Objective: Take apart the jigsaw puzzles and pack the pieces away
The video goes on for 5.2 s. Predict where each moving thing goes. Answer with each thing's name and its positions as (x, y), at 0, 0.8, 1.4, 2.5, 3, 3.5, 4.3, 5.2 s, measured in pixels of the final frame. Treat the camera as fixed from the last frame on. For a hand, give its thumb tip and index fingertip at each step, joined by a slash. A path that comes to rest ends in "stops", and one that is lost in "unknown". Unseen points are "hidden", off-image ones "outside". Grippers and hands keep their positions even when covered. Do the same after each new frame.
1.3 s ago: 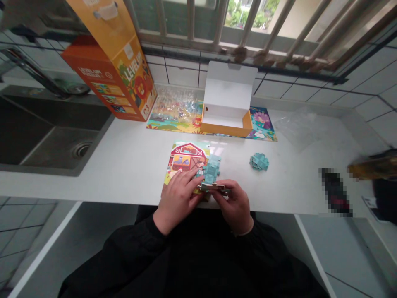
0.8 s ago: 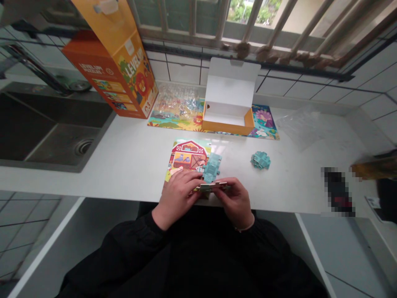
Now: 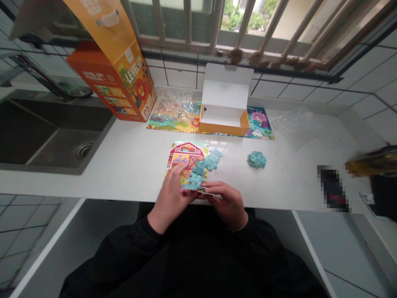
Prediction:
small green and brown puzzle pieces: (208, 191) (222, 175) (273, 164) (258, 157) hidden hidden hidden hidden
left hand: (198, 187)/(190, 166) (185, 182)/(191, 180) (185, 184)/(191, 178) (186, 184)/(191, 178) (185, 183)/(188, 179) (177, 180)/(186, 174) (183, 173)/(190, 161) (194, 163)/(193, 161)
right hand: (206, 196)/(206, 193) (226, 175)/(227, 172) (268, 162)/(268, 160) (258, 159)/(257, 155) (214, 163)/(217, 151) (219, 158)/(222, 149) (215, 159)/(219, 156) (204, 161)/(209, 161)

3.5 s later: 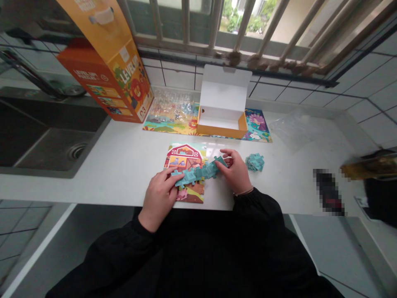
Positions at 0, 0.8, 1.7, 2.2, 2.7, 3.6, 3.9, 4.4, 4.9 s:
left hand: (173, 184)/(183, 177) (180, 177)/(187, 164) (192, 167)/(191, 164) (190, 166)/(188, 166) (188, 163)/(182, 153) unknown
right hand: (217, 161)/(220, 152) (213, 163)/(217, 159) (202, 165)/(207, 164) (199, 174)/(205, 171) (205, 165)/(211, 164) (201, 177)/(206, 170) (204, 174)/(205, 171) (207, 170)/(208, 169) (210, 168)/(210, 169)

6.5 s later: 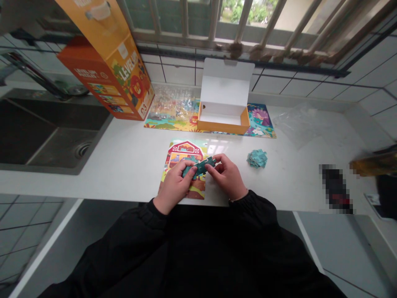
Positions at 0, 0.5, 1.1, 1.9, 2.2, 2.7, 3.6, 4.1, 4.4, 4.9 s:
strip of teal-backed puzzle pieces: (198, 167) (200, 167) (217, 162) (256, 156) hidden hidden hidden hidden hidden hidden
thick stack of teal-backed puzzle pieces: (257, 158) (257, 158) (257, 158) (255, 160) (249, 166) (247, 172) (216, 103) (207, 114) stops
left hand: (196, 168)/(196, 169) (194, 170)/(193, 153) (200, 173)/(203, 162) (203, 180)/(207, 178) (203, 181)/(206, 179) (204, 181)/(206, 180) (203, 182)/(205, 184) (202, 180)/(203, 183) (202, 180)/(202, 182) (206, 184)/(206, 188)
right hand: (206, 166)/(210, 163) (205, 167)/(208, 166) (221, 163)/(222, 163) (258, 156)/(262, 152) (248, 165)/(249, 162) (245, 175)/(246, 166) (214, 111)/(213, 97) (205, 123)/(203, 114) (205, 106)/(206, 109) (199, 147)/(197, 142)

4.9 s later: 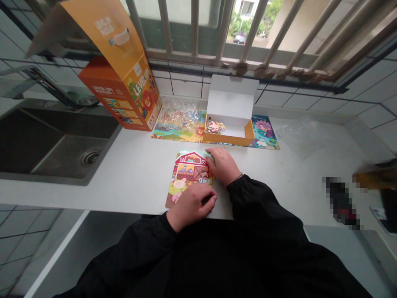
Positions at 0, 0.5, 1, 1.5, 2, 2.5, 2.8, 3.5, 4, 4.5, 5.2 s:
farm barn jigsaw puzzle: (190, 177) (206, 177) (215, 174) (210, 170) (210, 172) (194, 173) stops
barn roof and sky puzzle pieces: hidden hidden (233, 153) (235, 147) (235, 154) (232, 163) (231, 162) (232, 160) (225, 155) (224, 156) (250, 182)
left hand: (215, 198)/(215, 201) (231, 208)/(230, 210) (206, 184)/(202, 172) (201, 173)/(196, 163) (199, 169)/(195, 163) (178, 166)/(176, 162) (176, 167)/(175, 162) (176, 168)/(178, 166) (177, 168)/(178, 168) stops
right hand: (207, 158)/(204, 153) (222, 160)/(221, 155) (234, 158)/(231, 154) (239, 154)/(240, 150) (236, 153)/(235, 150) (233, 162)/(235, 160) (238, 160)/(238, 156) (237, 160)/(236, 158) (224, 155)/(227, 148) (222, 159)/(225, 147) (245, 183)/(248, 177)

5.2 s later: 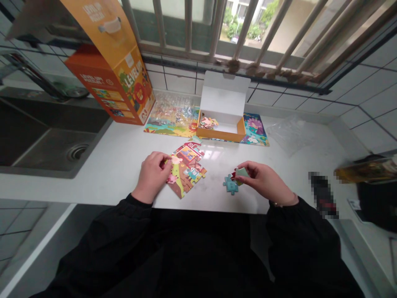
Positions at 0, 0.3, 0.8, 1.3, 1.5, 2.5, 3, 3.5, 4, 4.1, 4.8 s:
farm barn jigsaw puzzle: (186, 169) (186, 169) (186, 169) (186, 168) (189, 173) (190, 177) stops
small pile of teal-backed puzzle pieces: (231, 185) (230, 184) (231, 186) (235, 182) (249, 173) (248, 175) (248, 175) (246, 175) stops
barn roof and sky puzzle pieces: (239, 175) (230, 180) hidden hidden hidden hidden hidden hidden hidden hidden hidden
left hand: (169, 162)/(170, 162) (169, 162)/(170, 162) (170, 162)/(170, 162) (181, 169)/(183, 160) (184, 178)/(196, 168) (198, 198)/(203, 177) (197, 193)/(200, 174) (196, 191)/(201, 174) (197, 192)/(201, 175) (197, 194)/(202, 176) (198, 204)/(204, 186)
right hand: (234, 175)/(238, 170) (229, 188)/(227, 185) (229, 193)/(229, 175) (231, 186)/(233, 175) (243, 176)/(250, 166) (211, 176)/(214, 171) (255, 173)/(254, 172) (241, 179)/(246, 170) (238, 175)/(242, 167) (233, 173)/(234, 164) (207, 154)/(212, 146)

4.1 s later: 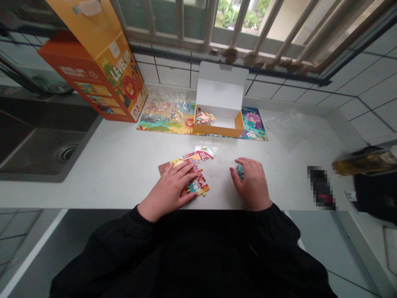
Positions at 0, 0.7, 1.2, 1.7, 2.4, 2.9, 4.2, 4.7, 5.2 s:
red and pale green corner puzzle pieces: (206, 152) (205, 152) (209, 149) (190, 169) (187, 171) (190, 171) (188, 175) (188, 174) (209, 158)
left hand: (195, 193)/(200, 175) (196, 204)/(202, 185) (189, 181)/(179, 159) (189, 181)/(184, 163) (181, 177)/(177, 180) (182, 177)/(182, 178) (182, 180)/(185, 179) (180, 177)/(183, 175) (176, 172)/(176, 171)
right hand: (231, 170)/(233, 161) (204, 152)/(209, 143) (210, 150)/(216, 143) (194, 170)/(194, 161) (196, 168)/(197, 166) (200, 169)/(198, 167) (193, 170)/(191, 170) (191, 174)/(189, 169) (209, 156)/(210, 155)

